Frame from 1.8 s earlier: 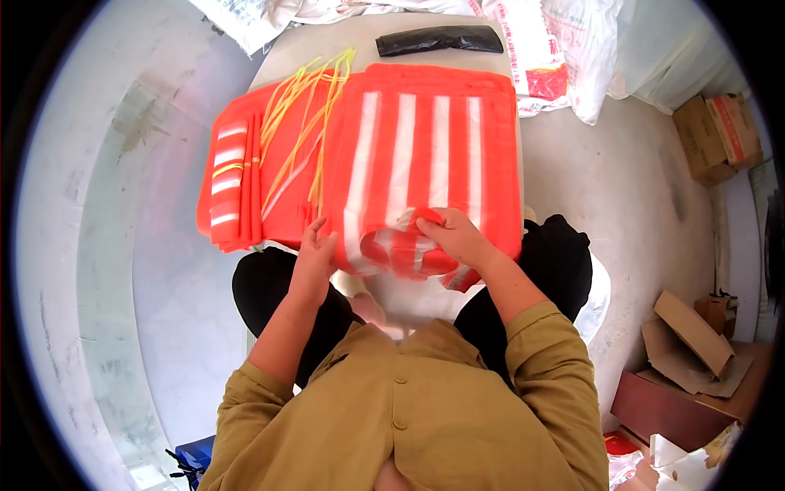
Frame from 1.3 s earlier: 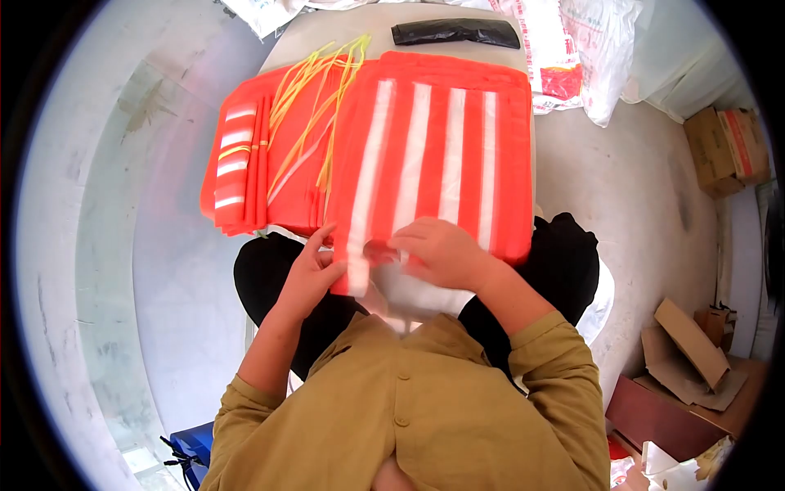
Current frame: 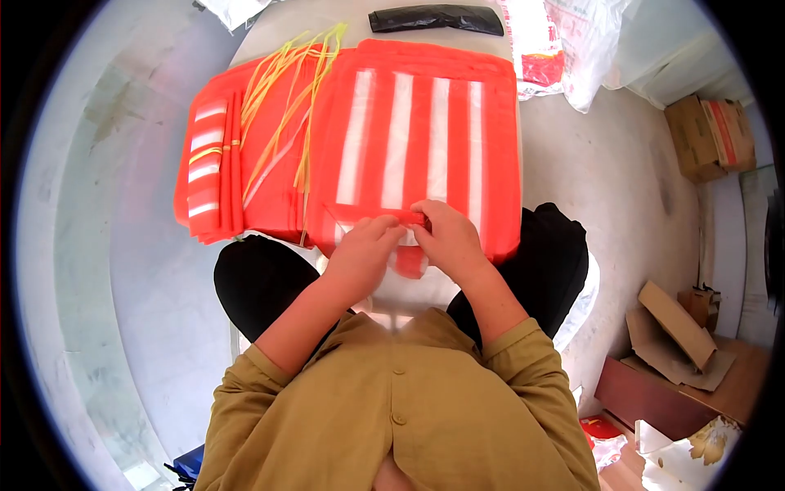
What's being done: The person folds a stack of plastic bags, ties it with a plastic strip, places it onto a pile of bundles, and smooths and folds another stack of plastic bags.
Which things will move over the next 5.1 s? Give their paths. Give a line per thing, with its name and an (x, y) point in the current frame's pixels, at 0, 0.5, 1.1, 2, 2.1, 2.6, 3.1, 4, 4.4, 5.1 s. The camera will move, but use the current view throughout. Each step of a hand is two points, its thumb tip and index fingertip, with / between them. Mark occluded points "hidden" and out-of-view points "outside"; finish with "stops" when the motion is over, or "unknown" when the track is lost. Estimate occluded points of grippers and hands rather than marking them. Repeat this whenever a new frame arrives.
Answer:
left hand: (383, 254)/(401, 229) (384, 257)/(411, 233) (386, 235)/(405, 221) (383, 262)/(416, 243) (383, 262)/(416, 243) (397, 261)/(399, 245) (391, 257)/(399, 250) (388, 245)/(402, 221) (372, 241)/(392, 221) (353, 206)/(345, 202)
right hand: (417, 226)/(417, 209) (490, 230)/(489, 215) (495, 213)/(503, 191) (486, 289)/(499, 254) (472, 272)/(474, 236) (430, 224)/(417, 205) (421, 240)/(411, 234) (430, 253)/(419, 229) (432, 243)/(421, 221) (440, 195)/(445, 201)

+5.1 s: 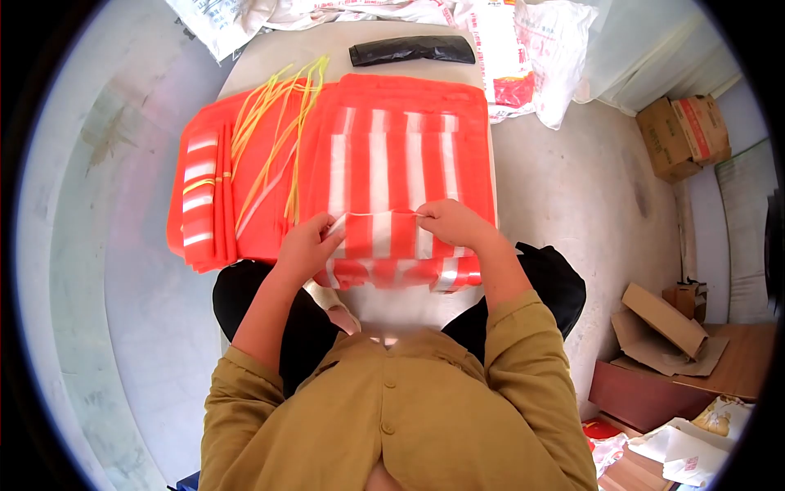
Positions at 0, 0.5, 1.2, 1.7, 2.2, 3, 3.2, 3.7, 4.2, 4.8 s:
red and white striped stack of plastic bags: (392, 196) (392, 193) (399, 189) (400, 215) (401, 214) (397, 211) (397, 211) (401, 195) (401, 181) (414, 195)
left hand: (340, 234)/(333, 230) (340, 231)/(331, 222) (324, 242)/(331, 225) (326, 214)/(320, 219) (330, 212)/(321, 217) (367, 256)/(377, 218) (344, 249)/(359, 214) (324, 210)/(314, 181) (369, 201)/(385, 170) (356, 233)/(360, 207)
right hand: (420, 220)/(424, 226) (432, 235)/(431, 221) (468, 242)/(457, 226) (468, 214)/(473, 202) (471, 208)/(476, 199) (407, 258)/(406, 216) (431, 251)/(428, 210) (473, 211)/(479, 184) (425, 198)/(411, 174) (479, 174)/(480, 153)

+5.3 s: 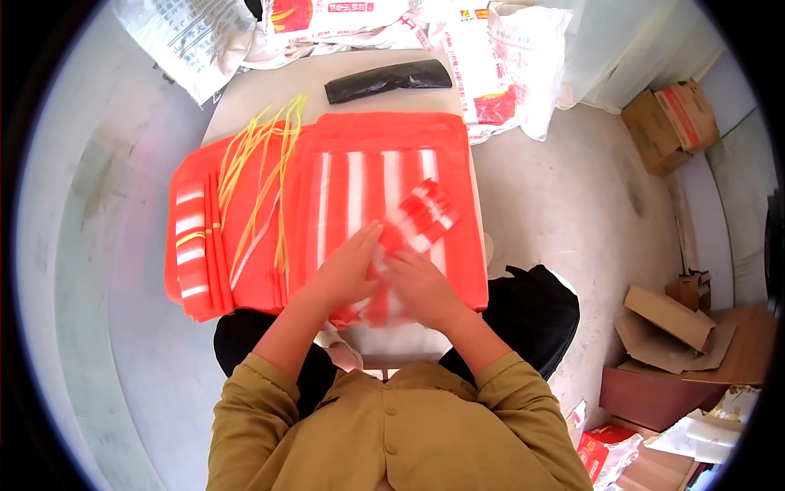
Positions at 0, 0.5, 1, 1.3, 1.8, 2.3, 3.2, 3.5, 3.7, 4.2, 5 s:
red and white striped stack of plastic bags: (392, 243) (393, 243) (393, 237) (399, 235) (397, 236) (398, 239) (388, 244) (377, 251) stops
left hand: (377, 277)/(379, 224) (352, 271)/(376, 240) (358, 277)/(379, 255) (360, 275)/(378, 257) (359, 277)/(378, 257) (366, 290)/(376, 257) (367, 303)/(365, 285) (375, 308)/(370, 297) (378, 311)/(373, 299) (382, 325)/(382, 308) (280, 266)/(274, 269)
right hand: (398, 287)/(390, 275) (388, 273)/(390, 256) (401, 242)/(409, 221) (418, 219)/(428, 203) (377, 260)/(384, 219) (407, 235)/(421, 207) (390, 265)/(404, 227) (382, 265)/(400, 225) (382, 261)/(409, 220) (373, 274)/(399, 222) (376, 273)/(397, 218)

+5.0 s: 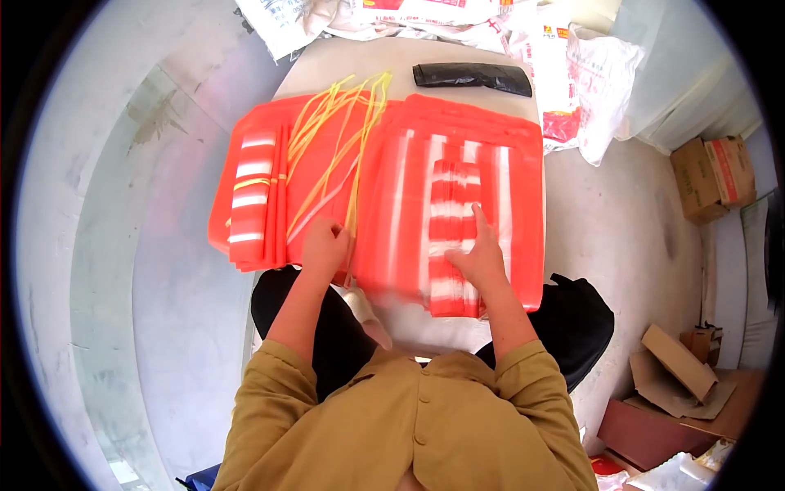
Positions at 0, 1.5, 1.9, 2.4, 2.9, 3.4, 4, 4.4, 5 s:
red and white striped stack of plastic bags: (455, 236) (475, 256) (466, 255) (479, 249) (474, 232) (493, 239) (495, 241) (504, 239) (505, 243)
yellow plastic tying strip: hidden (352, 183) (420, 199) (449, 209) (473, 221) (491, 223) (462, 214) (478, 224) (487, 233)
left hand: (347, 230)/(339, 232) (316, 249)/(317, 251) (430, 277)/(431, 277) (461, 255)/(452, 242) (454, 232)/(450, 211) (470, 246)/(466, 229) (445, 231)/(448, 223) (481, 227)/(483, 208) (484, 234)/(481, 235)
right hand: (449, 254)/(477, 206) (474, 263)/(496, 227) (467, 257)/(489, 230) (476, 255)/(510, 223) (524, 260)/(527, 242) (514, 232)/(502, 222) (483, 239)/(471, 220) (482, 236)/(478, 230) (501, 241)/(498, 229)

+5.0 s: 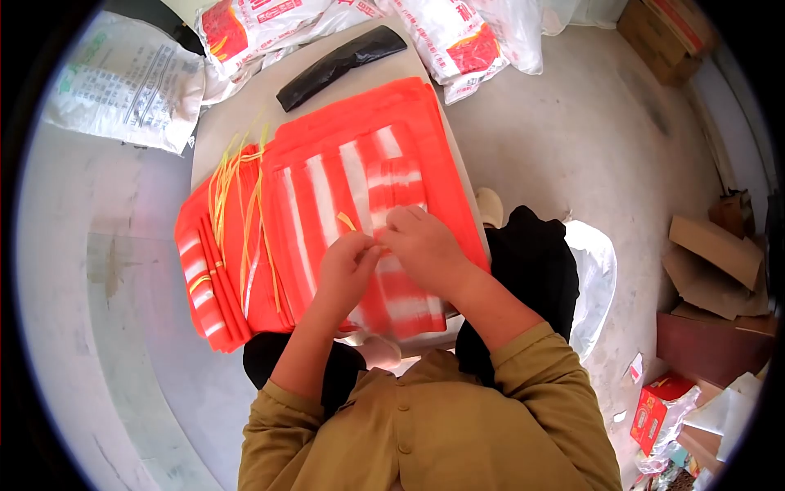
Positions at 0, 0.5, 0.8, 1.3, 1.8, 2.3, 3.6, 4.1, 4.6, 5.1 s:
red and white striped stack of plastic bags: (405, 244) (404, 246) (398, 244) (400, 246) (400, 248) (400, 247) (402, 249) (404, 250) (366, 273) (394, 246)
yellow plastic tying strip: (378, 245) (377, 244) (385, 242) (371, 240) (381, 237) (377, 242) (386, 249) (397, 245) (363, 267) (392, 240)
left hand: (376, 247)/(375, 248) (366, 243)/(364, 250) (367, 249)/(351, 263) (362, 250)/(352, 259) (355, 241)/(360, 228) (374, 242)/(377, 246) (369, 243)/(366, 246) (381, 275)/(381, 260) (360, 283)/(366, 269) (369, 288)/(373, 280)
right hand: (396, 246)/(385, 237) (391, 239)/(393, 236) (409, 237)/(411, 233) (379, 250)/(386, 250) (378, 247)/(386, 249) (384, 250)/(383, 241) (403, 261)/(394, 240) (421, 236)/(421, 210) (386, 266)/(386, 224) (425, 236)/(424, 208)

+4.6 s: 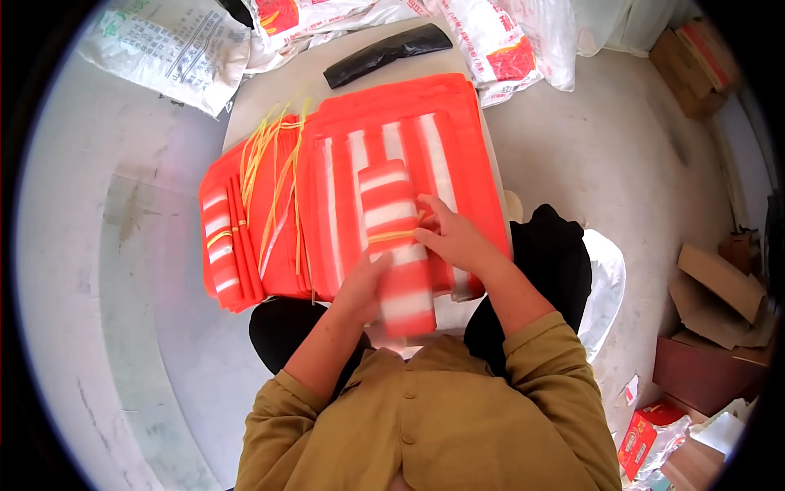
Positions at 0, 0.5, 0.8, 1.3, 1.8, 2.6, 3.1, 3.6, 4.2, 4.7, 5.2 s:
red and white striped stack of plastic bags: (395, 242) (425, 220) (424, 219) (423, 218) (425, 218) (427, 219) (424, 219) (414, 253) (174, 240) (210, 246) (205, 250)
yellow plastic tying strip: (392, 236) (424, 214) (423, 213) (421, 213) (424, 213) (413, 209) (426, 214) (412, 243) (172, 233) (208, 242) (202, 245)
left hand: (388, 250)/(394, 240) (394, 259)/(398, 253) (392, 258)/(399, 252) (392, 258)/(399, 254) (390, 259)/(399, 250) (390, 258)/(398, 250) (394, 263)/(399, 252) (397, 327)/(394, 268) (200, 297)/(180, 266) (223, 285)/(208, 270) (322, 277)/(312, 240)
right hand: (416, 235)/(420, 199) (456, 213)/(459, 186) (442, 223)/(444, 212) (443, 215)/(445, 208) (444, 220)/(454, 187) (411, 230)/(411, 197) (477, 167)/(478, 152) (431, 252)/(439, 213) (339, 266)/(334, 219) (438, 242)/(437, 212) (431, 251)/(431, 215)

